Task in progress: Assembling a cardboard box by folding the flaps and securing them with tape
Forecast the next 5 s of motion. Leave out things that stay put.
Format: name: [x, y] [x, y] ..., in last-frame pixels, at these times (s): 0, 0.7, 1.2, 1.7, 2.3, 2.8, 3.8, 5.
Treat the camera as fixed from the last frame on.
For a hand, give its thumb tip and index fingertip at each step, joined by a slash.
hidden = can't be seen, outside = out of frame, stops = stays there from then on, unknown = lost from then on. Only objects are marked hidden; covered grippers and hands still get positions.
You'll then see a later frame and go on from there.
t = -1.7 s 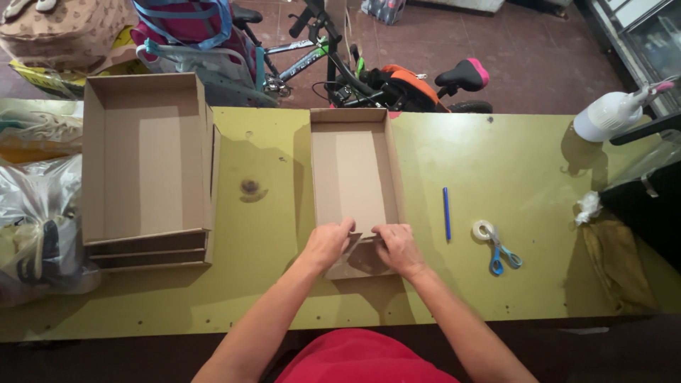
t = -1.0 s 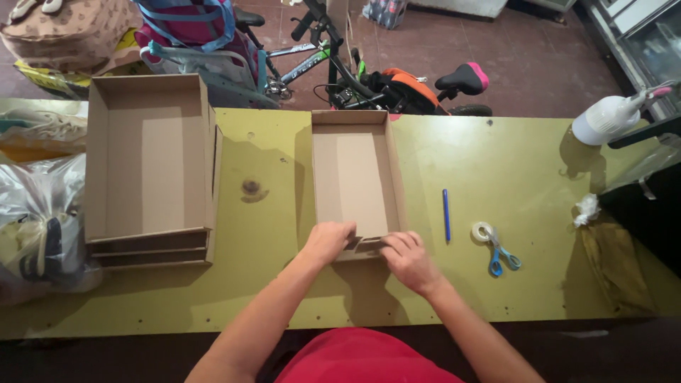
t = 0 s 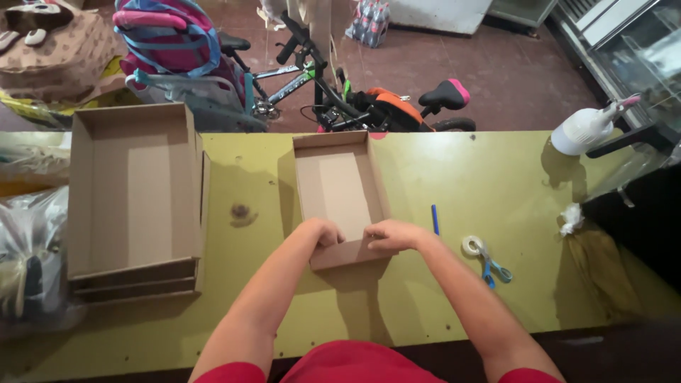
shallow cardboard box: [343, 199] [340, 202] [338, 202] [339, 200] [336, 203] [343, 205] [348, 206] [360, 217]
left hand: [334, 256]/[342, 249] [338, 265]/[346, 261] [338, 262]/[344, 259] [352, 280]/[356, 251] [345, 269]/[346, 267] [345, 268]/[346, 269] [342, 269]/[338, 274] [330, 280]/[332, 263]
right hand: [369, 248]/[367, 242] [369, 250]/[366, 246] [365, 249]/[362, 248] [363, 252]/[360, 246] [369, 276]/[370, 263] [366, 270]/[363, 266] [355, 273]/[350, 268] [362, 270]/[354, 260]

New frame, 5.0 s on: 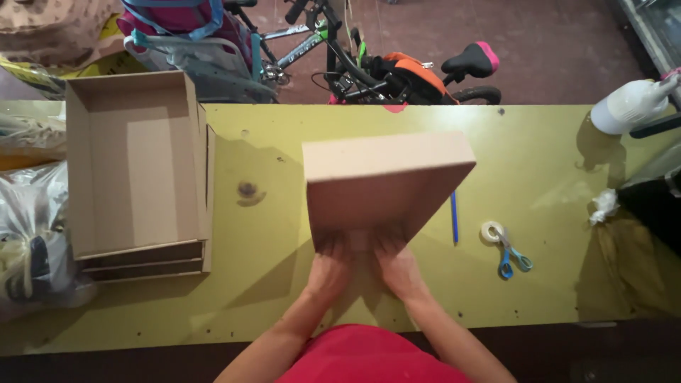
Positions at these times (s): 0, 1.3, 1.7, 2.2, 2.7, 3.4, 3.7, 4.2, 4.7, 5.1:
shallow cardboard box: [378, 191] [378, 205] [375, 196] [376, 203] [354, 199] [347, 189] [347, 195] stops
roll of clear tape: [492, 232] [492, 232] [492, 232] [492, 232] [495, 224] [466, 249] [391, 270] [366, 268] stops
left hand: [345, 256]/[347, 239] [337, 264]/[340, 264] [346, 262]/[349, 243] [344, 249]/[346, 235] [341, 244]/[350, 225] [352, 261]/[349, 259] [358, 268]/[360, 261] [364, 268]/[362, 259] [360, 262]/[366, 254] [358, 258]/[363, 256]
right hand: [378, 247]/[370, 236] [379, 260]/[371, 243] [381, 265]/[375, 244] [388, 271]/[384, 248] [479, 237]/[490, 221] [459, 268]/[458, 254] [391, 275]/[388, 269] [373, 274]/[368, 270] [372, 278]/[374, 261] [371, 280]/[378, 260]

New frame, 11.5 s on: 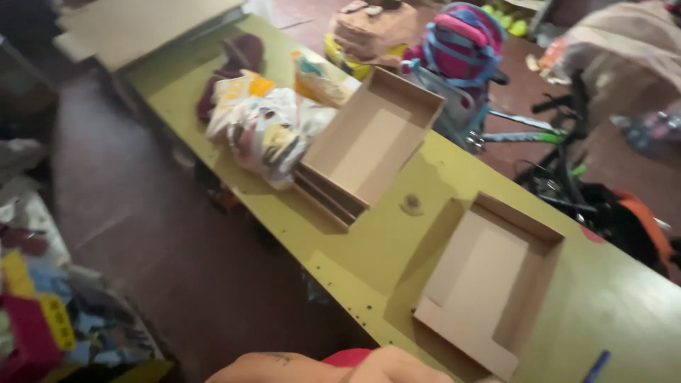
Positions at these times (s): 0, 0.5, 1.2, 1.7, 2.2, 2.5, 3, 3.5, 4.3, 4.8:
roll of clear tape: hidden hidden [434, 329] [461, 291] [471, 308] [493, 306] [496, 328] [548, 368] outside outside
blue-handled scissors: hidden outside outside outside outside outside [533, 362] outside outside outside
strip of clear tape: hidden hidden hidden hidden hidden hidden hidden hidden [491, 277] [499, 298]

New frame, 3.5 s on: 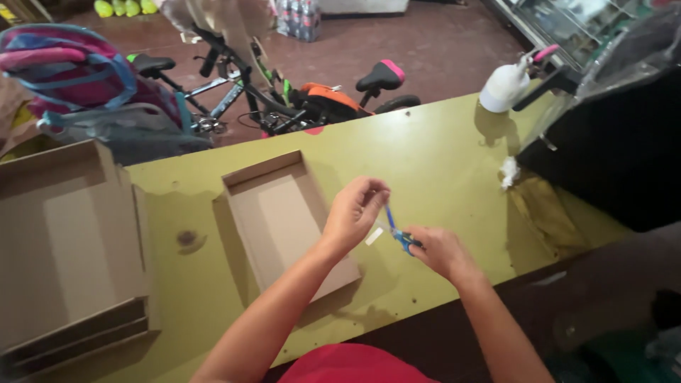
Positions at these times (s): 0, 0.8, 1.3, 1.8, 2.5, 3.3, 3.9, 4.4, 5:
roll of clear tape: [373, 236] [404, 231] stops
blue-handled scissors: [402, 237] [410, 217] stops
strip of clear tape: hidden [275, 249] [291, 258] [316, 284] [317, 305] [311, 286] [319, 283] [313, 281] [321, 286]
left hand: [384, 194]/[386, 192] [272, 237]/[273, 230] [286, 256]/[288, 249] [288, 288]/[286, 284] [309, 319]/[311, 313] [329, 321]/[311, 303] [333, 328]/[316, 302] [330, 325]/[322, 300] [325, 312]/[322, 297]
right hand: [408, 250]/[404, 235] [418, 233]/[413, 228] [314, 281]/[300, 238] [343, 279]/[345, 274] [327, 312]/[327, 292] [319, 314]/[318, 293] [324, 301]/[322, 272] [312, 287]/[302, 266] [322, 284]/[313, 268]

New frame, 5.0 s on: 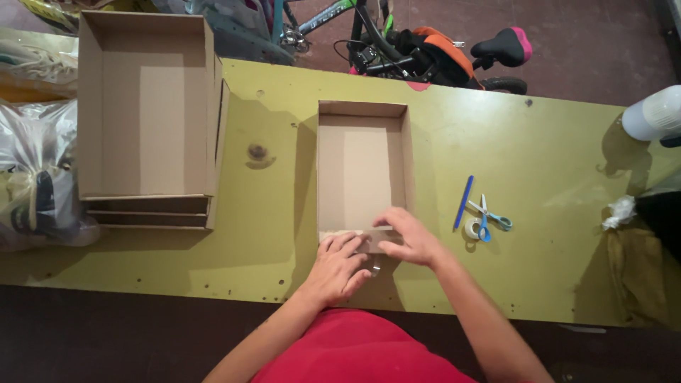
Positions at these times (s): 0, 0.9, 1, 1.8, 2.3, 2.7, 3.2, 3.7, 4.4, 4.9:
shallow cardboard box: [364, 177] [367, 176] [368, 178] [375, 179] [391, 193] [392, 195] [392, 199] stops
strip of clear tape: [375, 250] [366, 239] [360, 234] [384, 249] [389, 259] [387, 262] [365, 292] [367, 265] stops
left hand: [371, 277]/[369, 259] [376, 282]/[364, 264] [376, 282]/[366, 265] [370, 265]/[362, 269] [362, 256]/[354, 255] [354, 267]/[355, 260] [366, 264]/[356, 261] [366, 271]/[355, 259] [365, 282]/[354, 260] [372, 286]/[354, 262]
right hand: [378, 249]/[372, 229] [365, 238]/[351, 224] [362, 239]/[349, 227] [397, 239]/[395, 232] [406, 253]/[403, 252] [404, 256]/[402, 257] [381, 273]/[375, 273] [380, 258]/[373, 259] stops

